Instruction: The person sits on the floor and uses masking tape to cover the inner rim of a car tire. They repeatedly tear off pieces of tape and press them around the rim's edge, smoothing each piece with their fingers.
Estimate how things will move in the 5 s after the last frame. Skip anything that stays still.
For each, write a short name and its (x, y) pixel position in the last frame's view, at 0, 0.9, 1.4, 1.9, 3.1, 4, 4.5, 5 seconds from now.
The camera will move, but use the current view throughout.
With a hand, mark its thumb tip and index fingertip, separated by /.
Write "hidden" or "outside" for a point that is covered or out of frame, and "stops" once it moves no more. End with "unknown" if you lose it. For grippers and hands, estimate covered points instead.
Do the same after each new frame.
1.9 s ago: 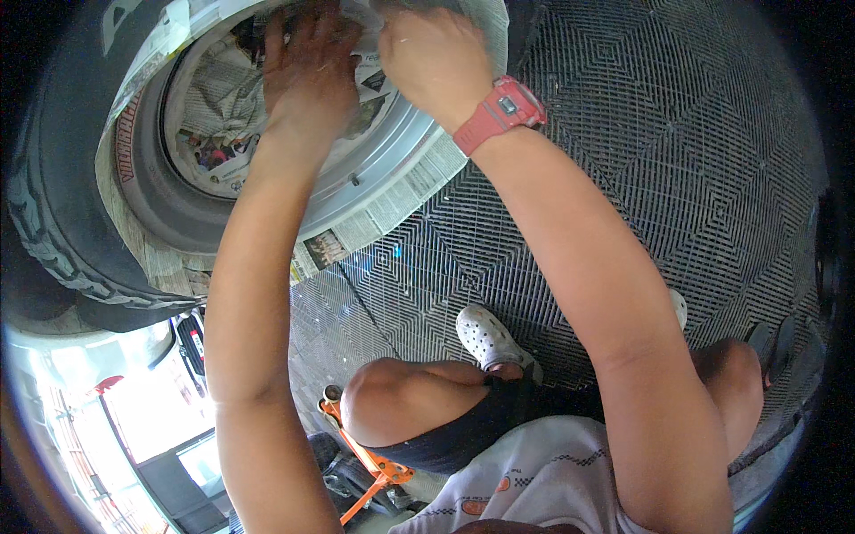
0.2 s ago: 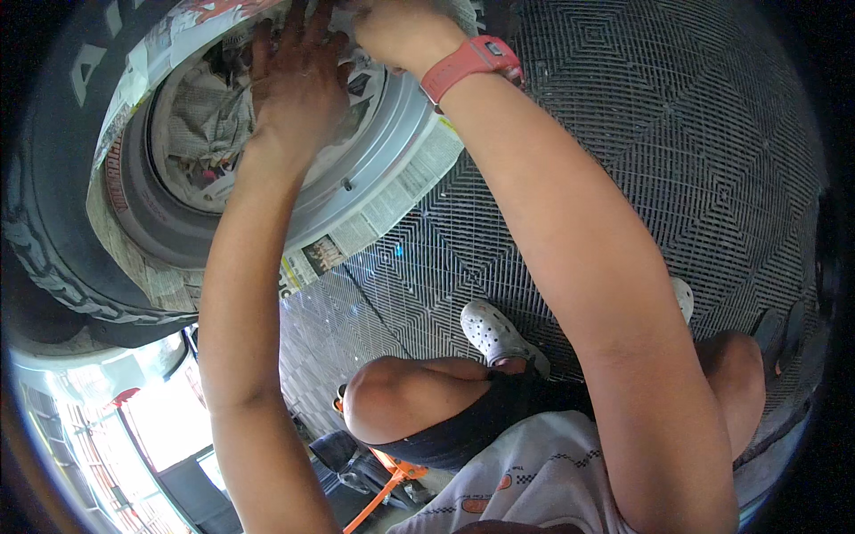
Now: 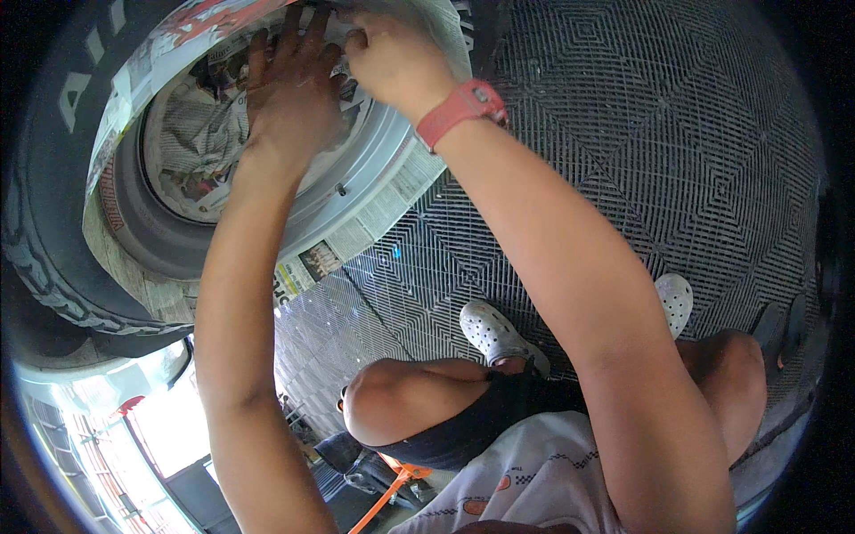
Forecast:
left hand: (329, 78)/(333, 33) (336, 84)/(330, 54) (349, 86)/(348, 51) (345, 90)/(348, 56) (351, 91)/(346, 61) (362, 103)/(361, 72) (272, 70)/(257, 44) (340, 72)/(356, 39)
right hand: (343, 42)/(340, 26) (362, 48)/(349, 37) (362, 44)/(349, 39) (383, 83)/(371, 63) (376, 67)/(364, 52) (375, 80)/(363, 70) (375, 74)/(361, 59) (376, 73)/(363, 64)

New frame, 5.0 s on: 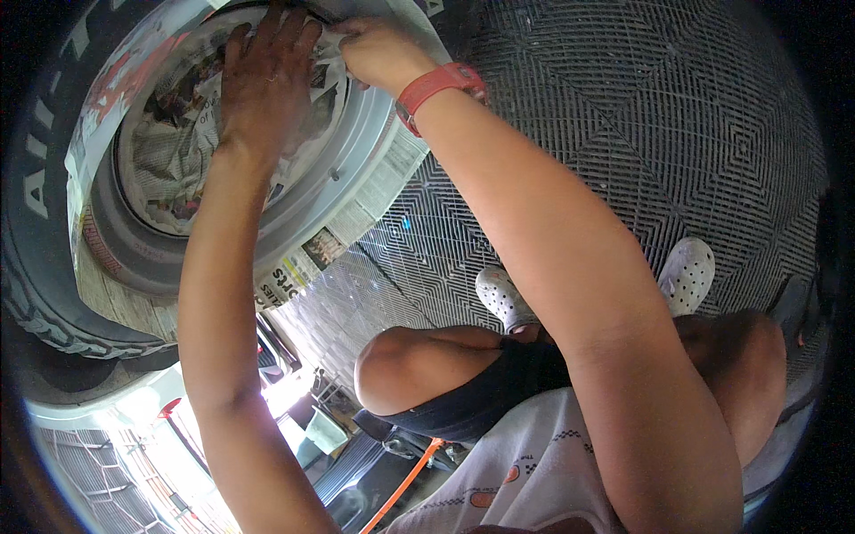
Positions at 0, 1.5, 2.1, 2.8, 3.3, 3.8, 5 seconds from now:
left hand: (303, 60)/(311, 23) (313, 90)/(316, 60) (313, 94)/(321, 57) (312, 95)/(320, 57) (315, 87)/(320, 54) (312, 90)/(321, 56) (332, 91)/(329, 73)
right hand: (345, 51)/(331, 43) (361, 87)/(347, 58) (367, 86)/(365, 85) (364, 75)/(358, 68) (367, 74)/(336, 52) (370, 85)/(346, 64) (365, 73)/(356, 68)

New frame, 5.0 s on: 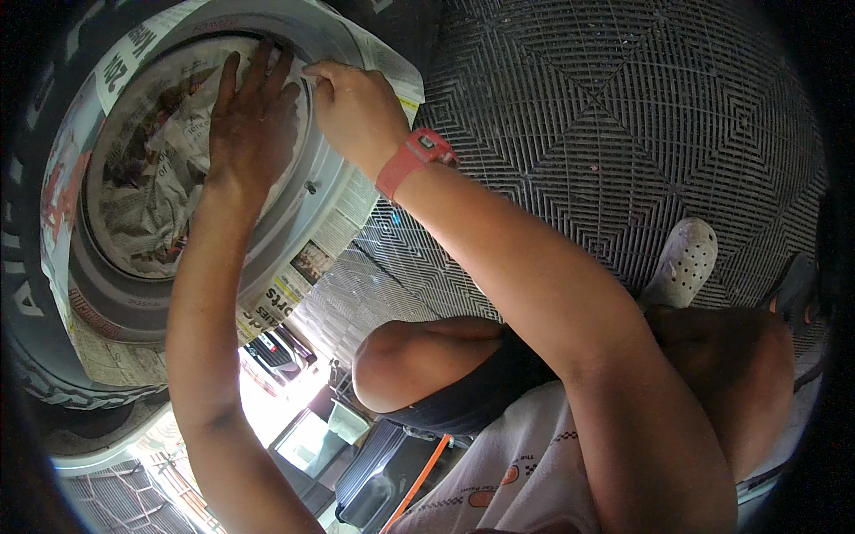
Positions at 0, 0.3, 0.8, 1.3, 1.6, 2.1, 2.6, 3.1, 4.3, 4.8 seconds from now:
short piece of masking tape: (307, 75) (307, 67) (300, 64) (310, 68) (313, 69) (358, 138) (362, 144) (352, 146) (375, 122) (375, 121)
left hand: (291, 105)/(285, 85) (292, 105)/(284, 86) (262, 92)/(277, 44) (256, 93)/(280, 45) (255, 93)/(279, 47) (312, 122)/(306, 74) (297, 105)/(294, 60) (311, 131)/(308, 90) (279, 109)/(278, 74) (332, 128)/(311, 94)
right hand: (321, 82)/(312, 76) (324, 75)/(315, 68) (319, 87)/(312, 78) (315, 85)/(326, 79) (322, 92)/(321, 104) (367, 140)/(375, 149) (373, 144)/(383, 151) (362, 148)/(372, 152) (387, 126)/(396, 133) (388, 124)/(399, 130)

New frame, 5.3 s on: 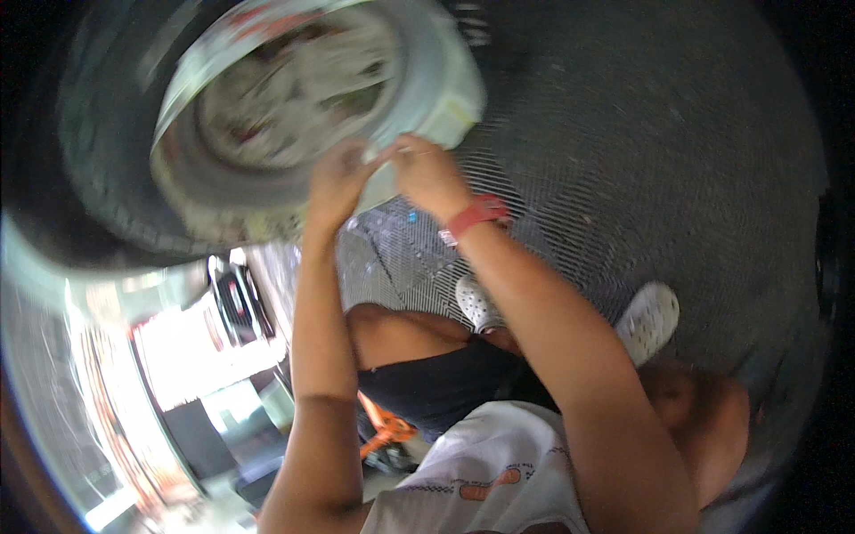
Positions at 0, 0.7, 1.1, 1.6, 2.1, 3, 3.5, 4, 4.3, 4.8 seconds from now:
roll of masking tape: hidden hidden (460, 196) (613, 143) (606, 153) stops
strip of masking tape: hidden (388, 144) (398, 143) (410, 152) (398, 75) (408, 47) (414, 51) stops
left hand: (384, 155)/(372, 140) (353, 132)/(348, 130) (342, 129)/(338, 128) (378, 129)/(366, 118) (398, 79)/(397, 73) (405, 31)/(403, 22) (403, 41)/(401, 35) (409, 41)/(404, 37) (409, 43)/(402, 39) (408, 38)/(394, 33)
right hand: (398, 143)/(398, 149) (418, 164)/(414, 131) (453, 163)/(451, 170) (570, 139)/(576, 121) (404, 87)/(404, 92) (418, 57)/(419, 68) (422, 64)/(423, 78) stops

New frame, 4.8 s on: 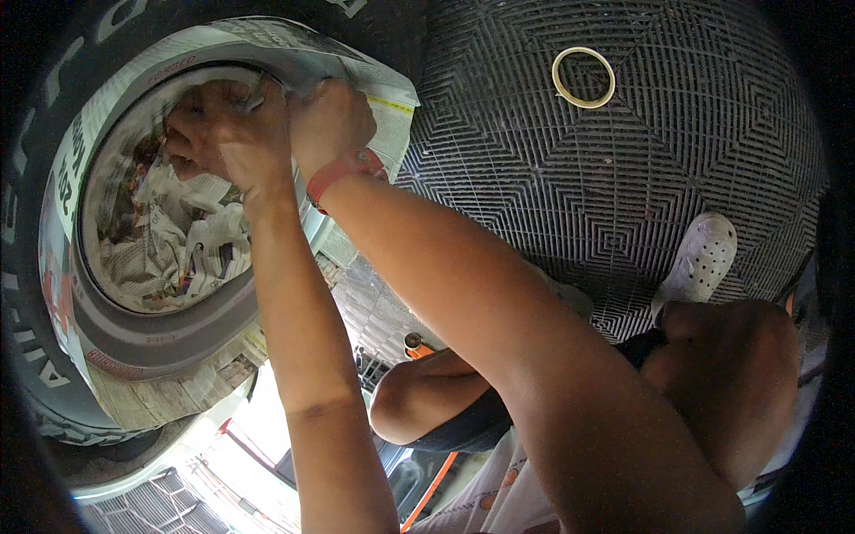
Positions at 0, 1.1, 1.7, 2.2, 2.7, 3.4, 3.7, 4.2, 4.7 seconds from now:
strip of masking tape: (286, 87) (287, 93) (288, 92) (292, 93) (292, 91) (293, 90) (291, 89) (291, 103) (213, 186)
left hand: (260, 84)/(239, 94) (258, 93)/(243, 90) (261, 84)/(249, 81) (265, 85)/(256, 84) (264, 83)/(257, 81) (265, 82)/(256, 86) (260, 83)/(250, 85) (261, 103)/(250, 109) (166, 208)/(161, 215)
right hand: (299, 99)/(310, 105) (315, 101)/(322, 101) (310, 104)/(320, 103) (314, 101)/(323, 102) (310, 106)/(321, 104) (314, 101)/(325, 101) (312, 103)/(323, 102) (314, 114)/(327, 113) (258, 167)/(261, 158)

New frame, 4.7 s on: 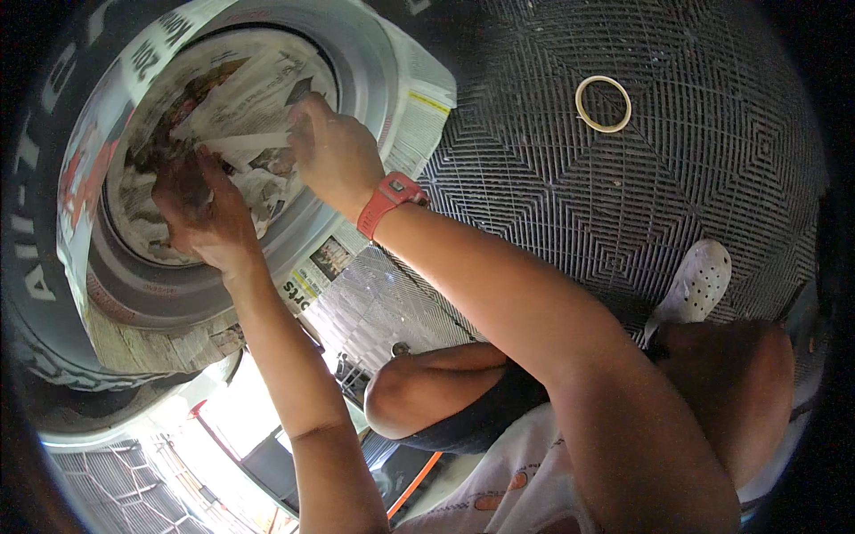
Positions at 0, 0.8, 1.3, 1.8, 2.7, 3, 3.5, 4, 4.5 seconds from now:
roll of masking tape: (603, 104) (603, 104) (603, 104) (603, 104) (603, 104) (602, 105) (602, 107) (603, 98) (384, 174)
strip of masking tape: (248, 143) (253, 168) (264, 152) (269, 164) (238, 141) (242, 129) hidden hidden hidden
left hand: (199, 151)/(191, 157) (298, 205)/(266, 186) (316, 169)/(296, 154) (292, 176)/(286, 168) (273, 169)/(248, 167) (283, 169)/(243, 168) (341, 176)/(307, 156) (386, 183)/(366, 153) (358, 170)/(335, 138)
right hand: (295, 134)/(300, 128) (265, 142)/(254, 141) (249, 148)/(235, 142) (243, 148)/(231, 140) (247, 118)/(219, 100) (266, 76)/(253, 46) (547, 110)/(543, 91) (618, 125)/(613, 113) (419, 181)/(415, 160)

